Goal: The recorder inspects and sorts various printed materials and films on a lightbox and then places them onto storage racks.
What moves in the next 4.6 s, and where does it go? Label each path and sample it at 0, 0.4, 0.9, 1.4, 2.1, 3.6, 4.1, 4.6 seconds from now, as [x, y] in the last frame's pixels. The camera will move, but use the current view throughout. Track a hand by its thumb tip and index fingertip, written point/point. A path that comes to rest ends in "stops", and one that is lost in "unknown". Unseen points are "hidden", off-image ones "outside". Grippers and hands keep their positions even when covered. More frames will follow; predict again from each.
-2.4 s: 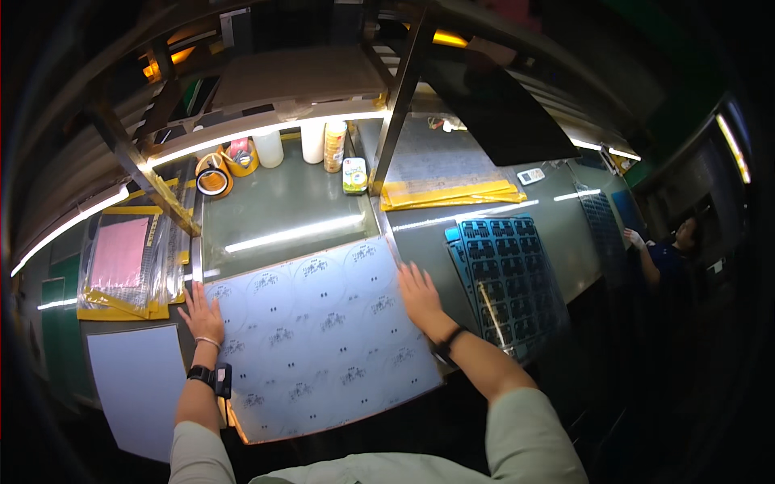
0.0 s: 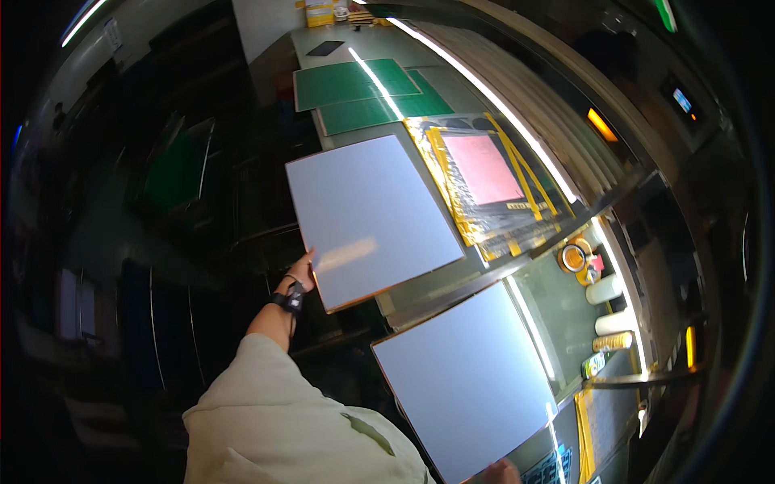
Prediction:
white copper-edged panel: [369, 220] [381, 225] [436, 188] [367, 239] [365, 244] [394, 226] stops
clear film with dotted pattern: hidden hidden hidden [362, 238] [342, 209] [476, 393] stops
left hand: [316, 249]/[324, 253] [313, 262]/[324, 256] [334, 224]/[355, 223] [312, 259]/[334, 255] [320, 267]/[331, 269] [478, 294]/[478, 296] [476, 289]/[475, 291] [473, 289]/[472, 291]
right hand: [509, 469]/[503, 464] [475, 379]/[466, 367] [480, 308]/[480, 301] [337, 339]/[332, 323] [402, 261]/[395, 265] outside stops

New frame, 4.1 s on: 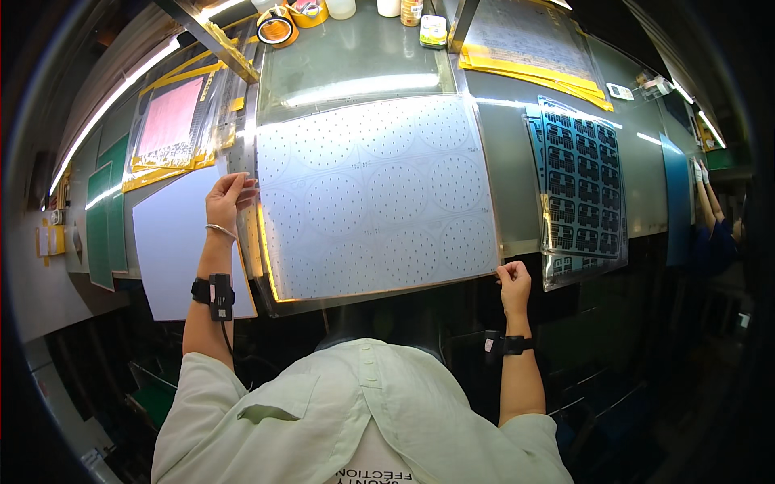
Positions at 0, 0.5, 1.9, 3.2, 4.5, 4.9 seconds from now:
left hand: [241, 176]/[245, 176] [242, 178]/[247, 178] [229, 177]/[236, 173] [241, 178]/[247, 176] [275, 150]/[267, 133] [278, 154]/[264, 137]
right hand: [500, 268]/[504, 272] [499, 270]/[505, 273] [502, 269]/[505, 272] [502, 273]/[507, 276] [505, 262]/[512, 245] [470, 130]/[475, 105]

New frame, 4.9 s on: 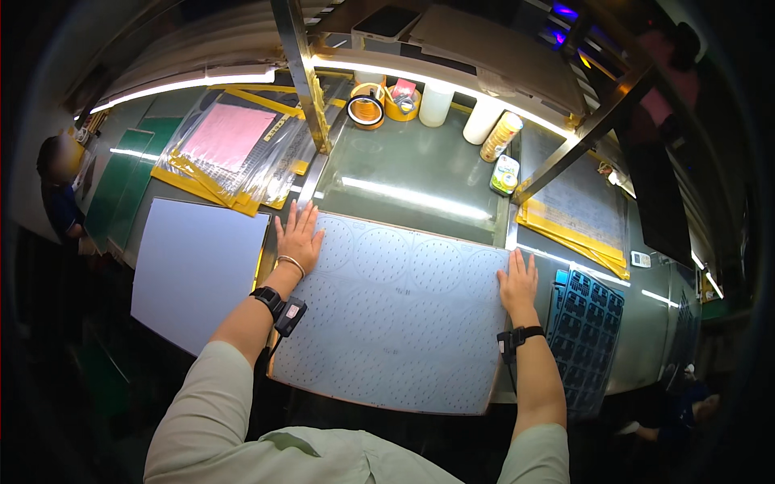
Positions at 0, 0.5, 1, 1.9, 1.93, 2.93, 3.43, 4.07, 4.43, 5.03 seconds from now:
white copper-edged panel: [394, 315] [393, 312] [386, 320] outside outside hidden hidden hidden hidden hidden
white copper-edged panel: [194, 272] [194, 272] [194, 272] [194, 272] [194, 272] outside outside outside outside outside
left hand: [320, 233]/[313, 210] [304, 281]/[286, 255] [286, 352]/[285, 360] [138, 276]/[121, 280] [144, 289]/[126, 301] outside outside outside outside outside
right hand: [501, 276]/[514, 254] [484, 386]/[500, 362] [510, 368]/[507, 373] [475, 86]/[481, 62] [422, 41]/[431, 11] [260, 333]/[260, 324] [229, 406]/[230, 388] [219, 481]/[223, 468] outside/[230, 472] outside/[245, 476]

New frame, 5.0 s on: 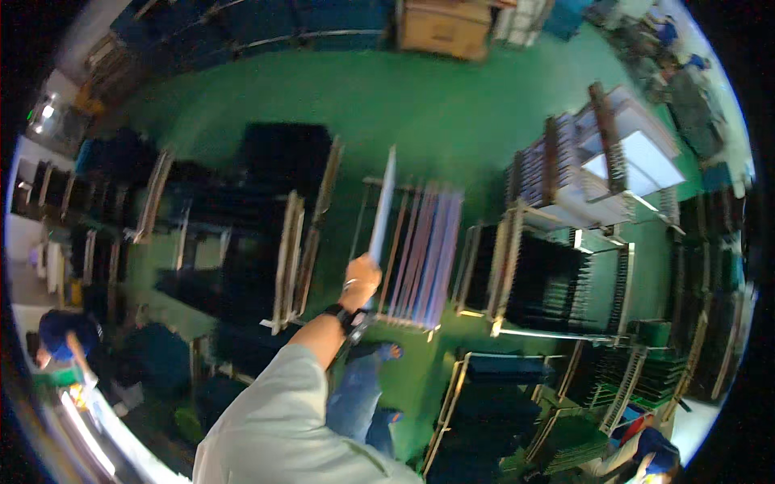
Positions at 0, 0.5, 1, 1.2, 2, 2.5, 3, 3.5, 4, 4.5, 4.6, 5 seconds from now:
white copper-edged panel: [383, 212] [379, 243] [379, 243] [379, 243] hidden hidden hidden hidden hidden hidden hidden hidden
blue coated panel: hidden hidden hidden [503, 371] outside outside outside outside outside outside stops
left hand: [372, 265]/[371, 263] [369, 287]/[359, 275] [315, 392]/[306, 382] [279, 379]/[270, 371] [549, 437]/[531, 437] outside outside outside outside outside outside outside
right hand: outside outside [493, 391]/[485, 396] [494, 375]/[486, 380] outside outside outside outside unknown

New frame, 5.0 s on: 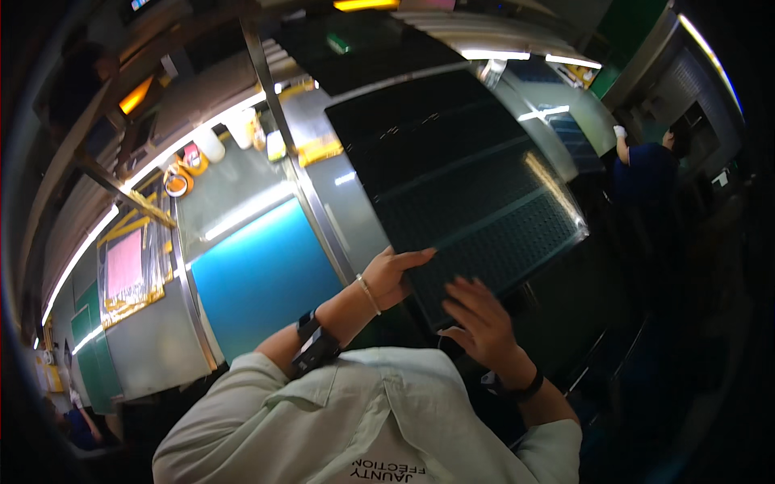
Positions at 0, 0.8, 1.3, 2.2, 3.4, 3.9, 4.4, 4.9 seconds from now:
blue coated panel: [458, 188] [443, 231] [408, 233] [413, 202] stops
clear film with black grid pattern: [458, 188] [443, 232] [431, 167] [267, 281] [266, 284] stops
left hand: [426, 249]/[433, 244] [429, 259]/[436, 265] [391, 263]/[388, 270] [228, 333]/[225, 331] [235, 358]/[234, 359] [238, 364]/[235, 369] [241, 367]/[247, 376] [220, 298]/[203, 287]
right hand: [447, 329]/[451, 305] [449, 312]/[450, 312] [497, 228]/[495, 231] [363, 296]/[364, 297] [370, 296]/[375, 293] [370, 295]/[376, 293] [315, 228]/[311, 212] [309, 222]/[306, 203]

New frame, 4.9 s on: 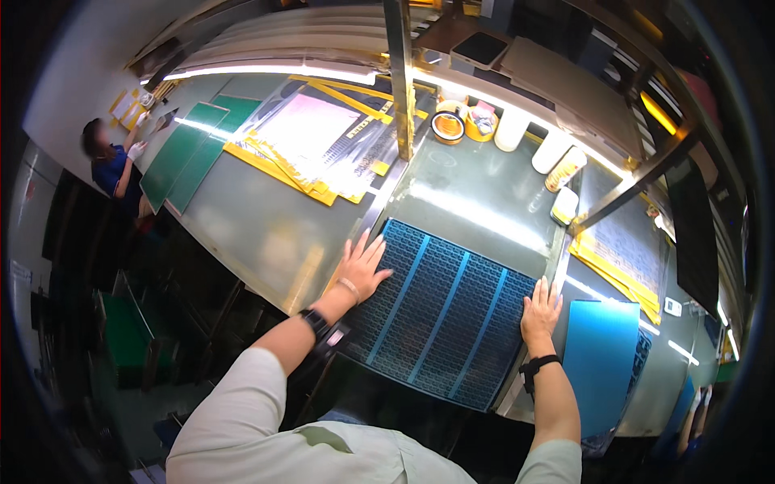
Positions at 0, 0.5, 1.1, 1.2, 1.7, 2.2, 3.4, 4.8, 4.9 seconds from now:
blue coated panel: [438, 315] [438, 315] [438, 315] [438, 315] [440, 316] [453, 319] [450, 333] [488, 374] [488, 374]
blue coated panel: [601, 363] [601, 363] [601, 363] [601, 363] [601, 363] [601, 363] [601, 363] outside [618, 462]
left hand: [389, 272]/[383, 244] [399, 241]/[391, 212] [404, 330]/[406, 300] [407, 361]/[417, 336] [330, 326]/[331, 336] [319, 264]/[320, 245] [417, 301]/[413, 268] [579, 425]/[573, 437] [583, 422]/[580, 441]
right hand: [527, 299]/[541, 281] [528, 304]/[546, 285] [470, 423]/[492, 403] [467, 427]/[487, 407] [490, 406]/[493, 385] [588, 317]/[580, 316] [506, 428]/[500, 432] outside outside

